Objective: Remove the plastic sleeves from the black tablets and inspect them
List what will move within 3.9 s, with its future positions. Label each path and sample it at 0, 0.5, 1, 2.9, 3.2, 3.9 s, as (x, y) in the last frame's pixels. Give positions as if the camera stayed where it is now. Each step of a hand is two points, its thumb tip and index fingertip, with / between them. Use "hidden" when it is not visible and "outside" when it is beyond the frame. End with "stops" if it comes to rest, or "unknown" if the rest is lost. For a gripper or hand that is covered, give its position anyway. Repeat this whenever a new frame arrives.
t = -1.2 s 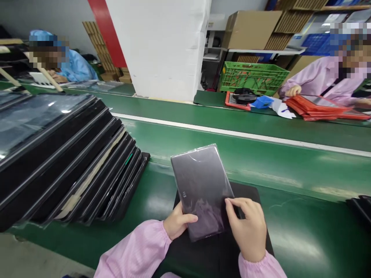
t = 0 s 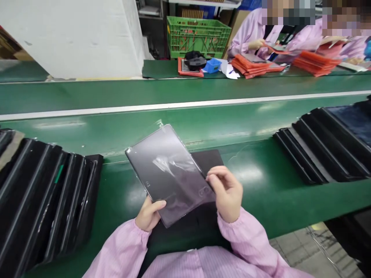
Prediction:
dark tablet in clear plastic: (169, 175) (199, 179) (219, 189) (209, 185) (209, 185) (216, 186)
dark tablet in clear plastic: hidden (163, 188) (139, 173) hidden (182, 192) (164, 202)
left hand: (166, 202)/(165, 190) (165, 195)/(160, 188) (135, 190)/(130, 182) unknown
right hand: (210, 176)/(207, 178) (232, 186)/(225, 183) (218, 220)/(204, 217) (187, 177)/(187, 171) (195, 191)/(185, 168) (229, 179)/(231, 178)

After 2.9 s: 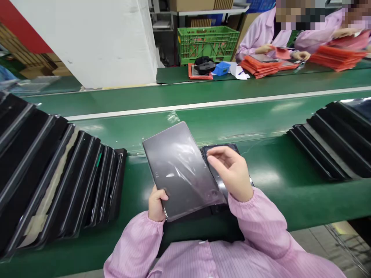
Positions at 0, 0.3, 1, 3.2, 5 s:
dark tablet in clear plastic: (223, 166) (223, 166) (228, 179) (207, 203) (327, 176)
dark tablet in clear plastic: hidden (197, 178) (180, 190) (207, 197) (323, 167)
black foam sheet: (197, 220) (197, 220) (197, 220) (210, 209) hidden
right hand: (203, 160)/(204, 155) (210, 174)/(201, 156) (241, 173)/(243, 172) (220, 190)/(217, 173) outside

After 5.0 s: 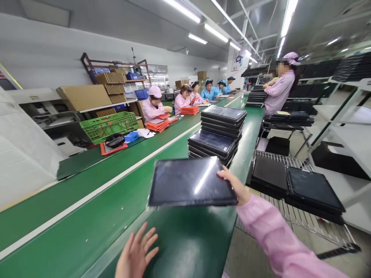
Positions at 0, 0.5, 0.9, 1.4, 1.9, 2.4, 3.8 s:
dark tablet in clear plastic: (192, 188) (201, 157) (207, 137) (207, 137) (207, 137) (212, 136) (214, 138)
dark tablet in clear plastic: (191, 181) (203, 150) (210, 131) (207, 127) (208, 131) (211, 131) (212, 133)
left hand: (136, 231)/(146, 223) (158, 226)/(164, 221) (157, 228)/(164, 220) (158, 229)/(165, 221) (164, 215)/(169, 213) (186, 127)/(189, 126) (185, 129)/(190, 130)

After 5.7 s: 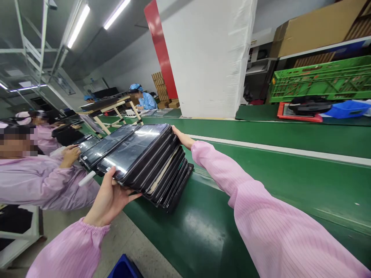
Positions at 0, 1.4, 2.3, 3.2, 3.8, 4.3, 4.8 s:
black tablet with white label: (134, 147) (216, 209) (203, 207) outside (279, 264) (305, 274) (314, 268)
black tablet with white label: (138, 155) (222, 228) (209, 216) (215, 213) (217, 216) (228, 226) (235, 225)
clear plastic film: hidden hidden hidden (215, 213) (217, 216) (228, 226) (235, 225)
clear plastic film: (134, 147) (216, 209) (203, 207) outside (279, 264) (305, 274) (314, 268)
right hand: (170, 123)/(165, 133) (271, 188)/(264, 202) (235, 190)/(240, 192) (355, 260)/(329, 240) (321, 236)/(319, 222) (341, 242)/(354, 228) (337, 277)/(338, 251)

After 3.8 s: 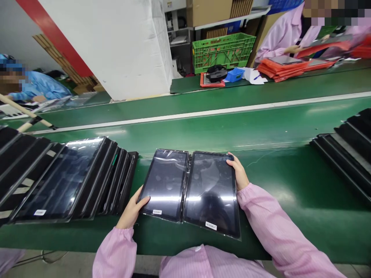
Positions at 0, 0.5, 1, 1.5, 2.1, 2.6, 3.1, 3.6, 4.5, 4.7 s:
black tablet with white label: (212, 190) (223, 186) (225, 179) (222, 181) stops
black tablet with white label: (165, 184) (175, 187) (180, 183) (180, 183) (180, 180) (179, 178) (179, 178) (179, 178) hidden hidden
clear plastic film: (165, 184) (175, 187) (180, 183) (180, 183) (181, 180) (208, 179) (210, 180) (213, 181) (185, 188) (185, 190)
clear plastic film: (212, 190) (223, 186) (225, 179) (222, 181) stops
left hand: (150, 194)/(149, 184) (156, 190)/(156, 181) (162, 173)/(162, 166) (157, 203)/(158, 187) (171, 218)/(158, 190) stops
right hand: (226, 160)/(227, 152) (234, 158)/(240, 147) (233, 179)/(234, 164) (198, 155)/(197, 145) (189, 153)/(191, 153) (200, 142)/(209, 145) unknown

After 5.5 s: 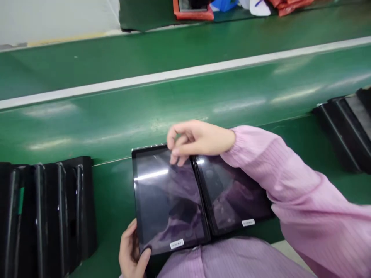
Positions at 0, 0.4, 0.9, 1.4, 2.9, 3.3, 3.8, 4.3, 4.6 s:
clear plastic film: (171, 201) (157, 206) (137, 218) (168, 200) stops
clear plastic film: (232, 192) (232, 192) (232, 192) (232, 192) (257, 179) (255, 178) (257, 181) (232, 184) (241, 185)
left hand: (147, 243)/(136, 226) (143, 242)/(133, 223) (145, 240)/(133, 220) (185, 232)/(196, 212) (216, 242)/(194, 200) (221, 244)/(204, 210) (213, 237)/(204, 205) (209, 226)/(200, 202) (207, 222)/(200, 200)
right hand: (171, 157)/(171, 153) (153, 148)/(138, 141) (162, 143)/(151, 129) (236, 123)/(231, 119) (249, 128)/(256, 129) (249, 129)/(255, 128) (252, 127)/(255, 127) (243, 138)/(245, 136) (243, 142)/(236, 131)

